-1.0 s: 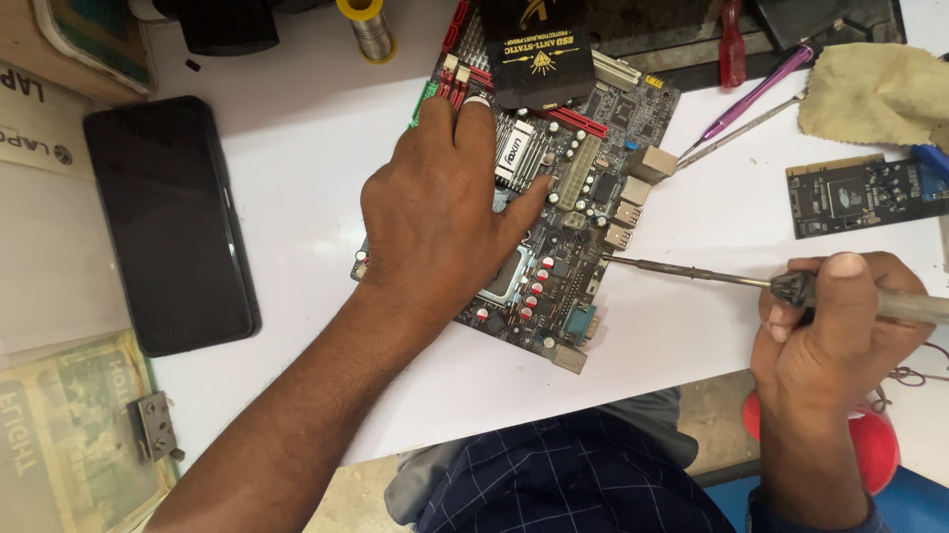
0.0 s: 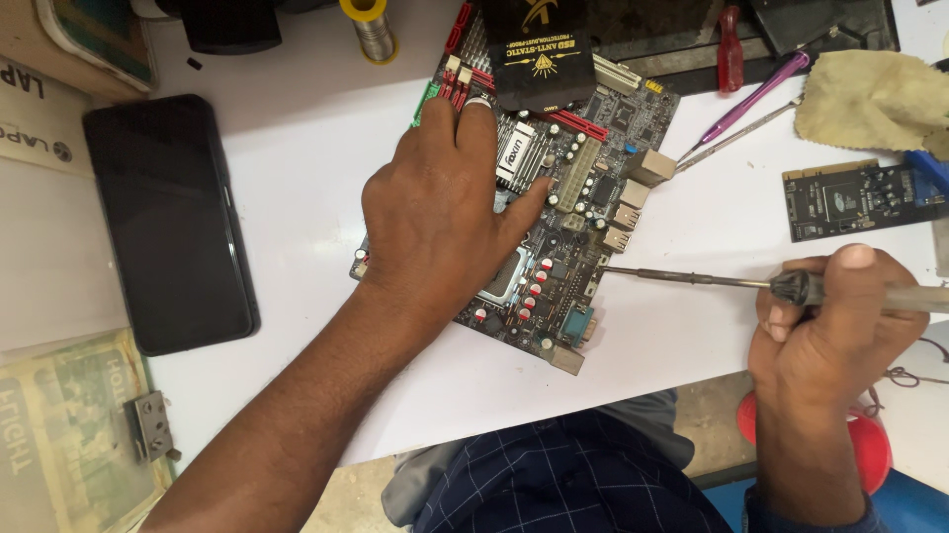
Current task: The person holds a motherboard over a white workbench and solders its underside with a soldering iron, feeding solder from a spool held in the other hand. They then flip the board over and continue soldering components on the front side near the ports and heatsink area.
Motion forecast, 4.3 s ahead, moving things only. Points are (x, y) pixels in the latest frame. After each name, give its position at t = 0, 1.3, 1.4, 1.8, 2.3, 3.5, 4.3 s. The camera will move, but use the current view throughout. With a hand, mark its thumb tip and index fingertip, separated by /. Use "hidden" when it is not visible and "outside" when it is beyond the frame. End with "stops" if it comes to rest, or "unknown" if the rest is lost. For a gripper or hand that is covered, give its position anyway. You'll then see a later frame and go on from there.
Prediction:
soldering iron: (796, 287) (793, 286) (793, 286) (788, 280) (788, 282) (780, 278) (771, 268)
right hand: (855, 252)/(808, 291) (851, 276)/(805, 306) (853, 274)/(807, 305) (846, 264)/(804, 304) (851, 266)/(807, 298) (839, 254)/(795, 308) (830, 240)/(782, 284)

